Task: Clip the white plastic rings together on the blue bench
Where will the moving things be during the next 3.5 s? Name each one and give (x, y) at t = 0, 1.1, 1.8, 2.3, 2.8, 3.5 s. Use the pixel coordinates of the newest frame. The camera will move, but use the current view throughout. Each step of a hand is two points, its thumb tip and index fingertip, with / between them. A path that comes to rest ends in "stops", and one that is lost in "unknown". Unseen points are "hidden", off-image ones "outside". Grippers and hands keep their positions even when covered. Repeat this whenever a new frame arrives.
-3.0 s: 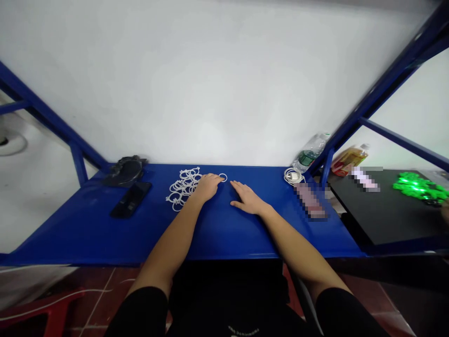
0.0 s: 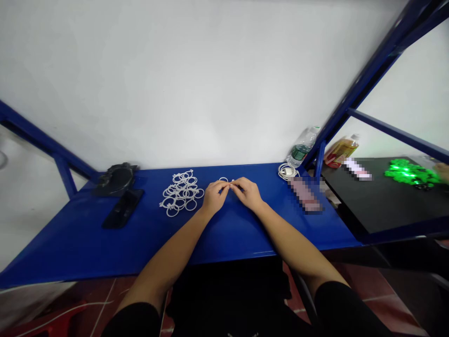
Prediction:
white plastic ring: (223, 181) (251, 177) stops
white plastic ring: (232, 183) (230, 192) (233, 197) (234, 187) (244, 182) (245, 179)
left hand: (228, 185)/(231, 185) (230, 187)/(231, 187) (231, 190)/(233, 188) (221, 182)/(222, 177) (195, 181)/(191, 181) (206, 176)/(209, 175)
right hand: (231, 186)/(228, 185) (232, 189)/(230, 188) (235, 193)/(235, 195) (236, 187)/(235, 186) (246, 183)/(245, 181) (242, 180)/(242, 174)

